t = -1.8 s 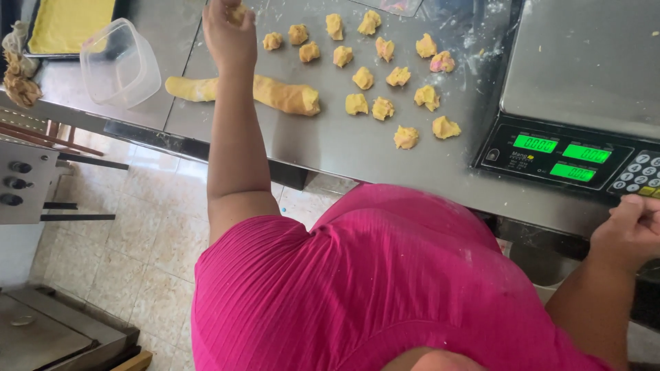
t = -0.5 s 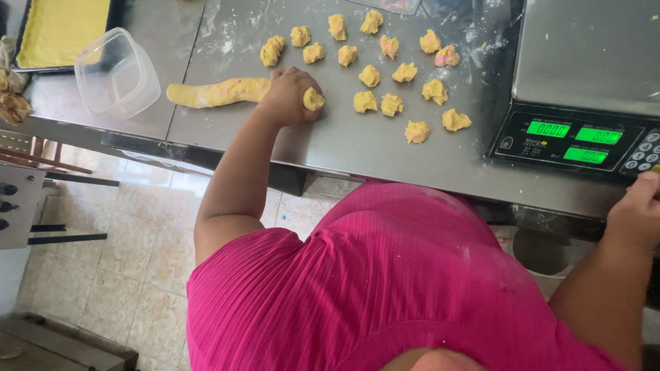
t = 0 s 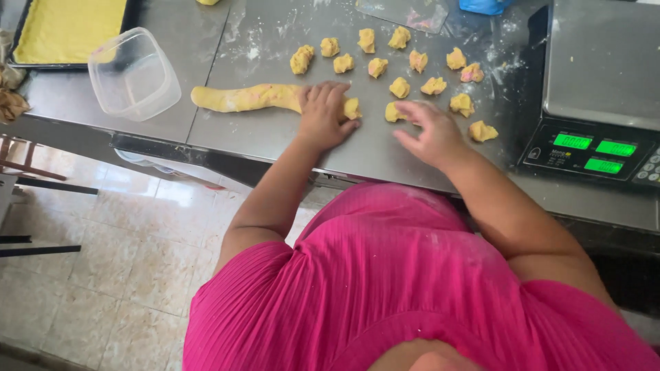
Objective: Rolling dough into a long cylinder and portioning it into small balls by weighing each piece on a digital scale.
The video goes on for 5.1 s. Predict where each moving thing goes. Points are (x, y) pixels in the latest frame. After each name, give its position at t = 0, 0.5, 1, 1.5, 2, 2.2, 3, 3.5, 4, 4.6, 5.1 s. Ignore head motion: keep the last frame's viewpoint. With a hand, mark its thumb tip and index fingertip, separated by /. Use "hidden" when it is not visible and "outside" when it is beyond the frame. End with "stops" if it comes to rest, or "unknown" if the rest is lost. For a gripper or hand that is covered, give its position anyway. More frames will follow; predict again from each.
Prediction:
yellow dough piece: hidden (358, 111) (371, 107) (624, 70) (609, 92) (609, 92) (615, 86) (441, 83) (515, 72) (613, 57) (615, 78)
left hand: (364, 128)/(348, 85) (349, 124)/(344, 83) (360, 121)/(354, 107) (357, 123)/(360, 110) (349, 121)/(351, 115) (347, 120)/(346, 112) (348, 131)/(344, 110) (347, 121)/(344, 104) (339, 136)/(337, 96) (342, 132)/(347, 105) (347, 124)/(345, 104)
right hand: (397, 133)/(400, 103) (352, 119)/(353, 105) (361, 112)/(367, 99) (634, 67)/(631, 57) outside (623, 77)/(647, 82) (585, 94)/(618, 81) (447, 81)/(436, 67) (347, 128)/(350, 117) (618, 60)/(610, 43) outside

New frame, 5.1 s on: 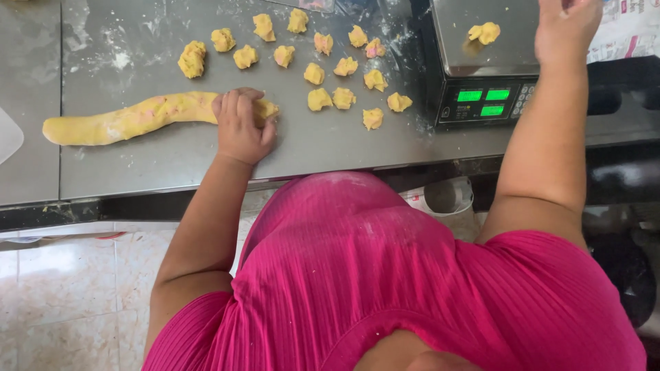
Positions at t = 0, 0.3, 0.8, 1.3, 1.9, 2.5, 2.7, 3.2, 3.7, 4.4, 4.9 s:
long yellow dough roll: (160, 110) (160, 110) (160, 110) (157, 111) (157, 110) (156, 109) (156, 110) (156, 110) (150, 114) (140, 117) (143, 117)
yellow dough piece: (484, 33) (484, 33) (417, 21) (282, 80) stops
yellow dough piece: hidden hidden hidden hidden (268, 106) (485, 14) (479, 36) (475, 33) (304, 104) (296, 122) (291, 134)
yellow dough piece: hidden hidden hidden hidden hidden hidden hidden hidden hidden (249, 123) (409, 12)
left hand: (267, 121)/(259, 98) (263, 112)/(249, 100) (256, 110)/(242, 94) (262, 124)/(253, 103) (270, 121)/(255, 93) (273, 124)/(258, 101) (273, 122)/(260, 102) (269, 130)/(253, 98) (263, 142)/(236, 122) (260, 128)/(236, 97) (263, 136)/(241, 111)
right hand: outside/(553, 6) (493, 11)/(518, 17) (410, 30)/(412, 7) (276, 94)/(270, 74) (257, 122)/(264, 102) outside/(485, 3) outside/(517, 19) (465, 42)/(471, 28) (303, 118)/(295, 96) (242, 139)/(242, 123) (405, 18)/outside

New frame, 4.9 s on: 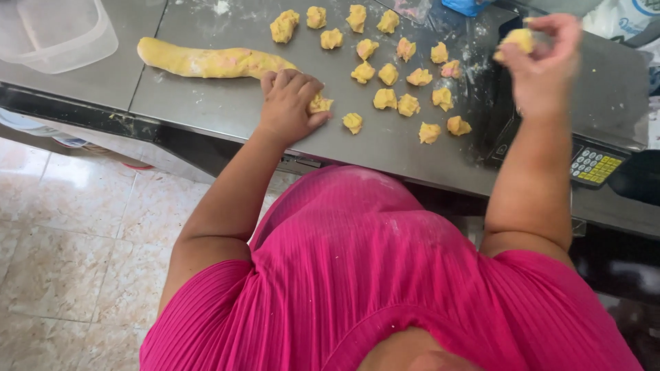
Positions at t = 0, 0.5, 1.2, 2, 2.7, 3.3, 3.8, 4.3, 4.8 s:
yellow dough piece: (516, 43) (568, 83) (567, 80) (566, 81) (566, 81) (566, 81) (570, 79) (508, 32) (329, 63)
left hand: (331, 117)/(320, 87) (332, 105)/(339, 95) (335, 117)/(334, 103) (328, 112)/(315, 70) (330, 121)/(318, 64) (336, 109)/(324, 68) (328, 106)/(320, 72) (320, 117)/(319, 71) (313, 113)/(313, 89)
right hand: (510, 48)/(532, 26) (627, 70)/(639, 61) (552, 82)/(573, 70) (336, 109)/(334, 80) (428, 72)/(444, 46) (640, 64)/(632, 82) (577, 78)/(592, 73) (503, 45)/(517, 21) (332, 87)/(335, 54)

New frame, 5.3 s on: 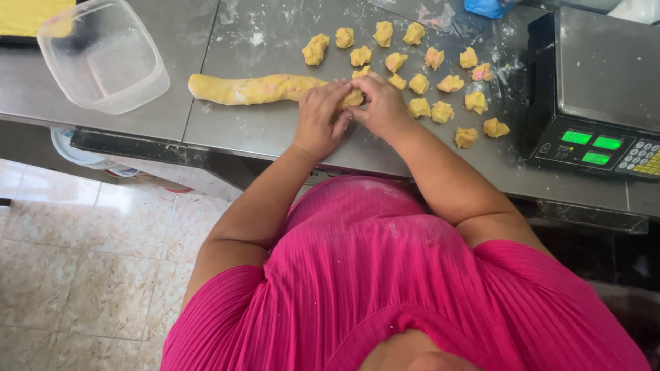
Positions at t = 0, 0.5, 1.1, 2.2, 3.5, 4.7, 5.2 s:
yellow dough piece: (353, 98) (416, 87) (606, 75) (473, 109) (435, 132) stops
left hand: (351, 110)/(349, 84) (347, 115)/(346, 102) (362, 121)/(361, 98) (356, 125)/(357, 101) (436, 115)/(445, 93) (581, 74)/(571, 83) unknown
right hand: (343, 108)/(350, 87) (410, 103)/(420, 77) outside (469, 115)/(469, 100) (606, 167)/(617, 161) (586, 163)/(595, 162) (595, 165)/(606, 160)

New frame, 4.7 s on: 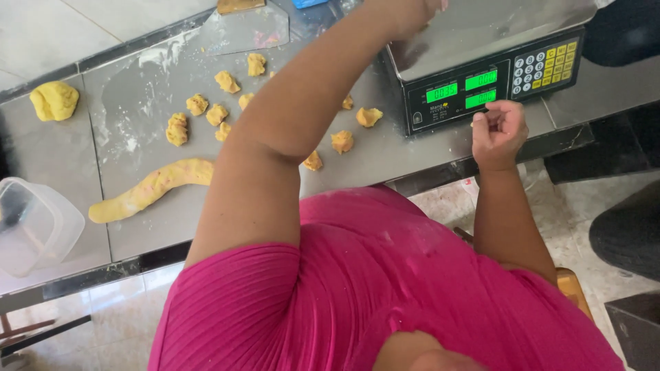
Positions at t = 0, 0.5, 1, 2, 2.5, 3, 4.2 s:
long yellow dough roll: (170, 176) (170, 176) (170, 176) (159, 181) (155, 184) (145, 190) (150, 195)
yellow dough piece: hidden hidden hidden (220, 168) (215, 154) (222, 146) (464, 14)
right hand: (480, 114)/(487, 109) (491, 111)/(498, 102) (487, 107)/(495, 97) (486, 107)/(490, 103) (481, 108)/(486, 104) (480, 111)/(484, 106) (521, 100)/(535, 92)

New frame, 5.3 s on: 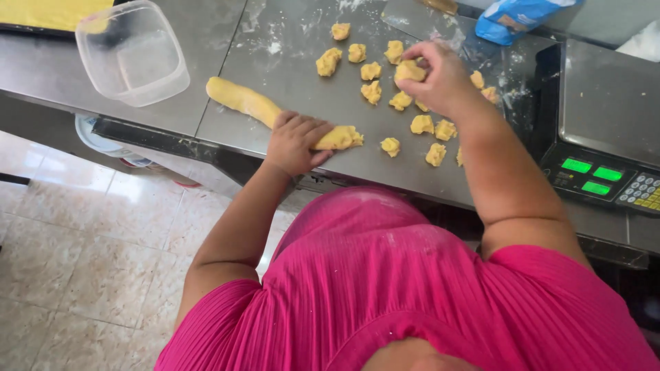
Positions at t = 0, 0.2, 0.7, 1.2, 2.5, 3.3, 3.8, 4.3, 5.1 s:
long yellow dough roll: (276, 116) (272, 118) (265, 117) (264, 118) (289, 113) (283, 120) (279, 118) (278, 118) (289, 111)
yellow dough piece: (409, 72) (359, 95) stops
yellow dough piece: hidden hidden (345, 128) (347, 133) (606, 105) (390, 104) (381, 109) stops
yellow dough piece: hidden hidden hidden hidden hidden hidden (336, 144) (492, 80) (611, 98)
left hand: (335, 150)/(333, 126) (333, 154)/(329, 131) (341, 153)/(330, 111) (340, 147)/(333, 127) (349, 153)/(337, 133) (341, 152)/(340, 130) (339, 155)/(328, 117) (339, 152)/(337, 126) (347, 151)/(338, 130)
right hand: (405, 80)/(408, 57) (350, 108)/(354, 80) (336, 147)/(343, 116) (336, 147)/(340, 126) (641, 84)/(656, 100) (387, 115)/(389, 92) (336, 155)/(330, 133) (476, 90)/(497, 67) unknown

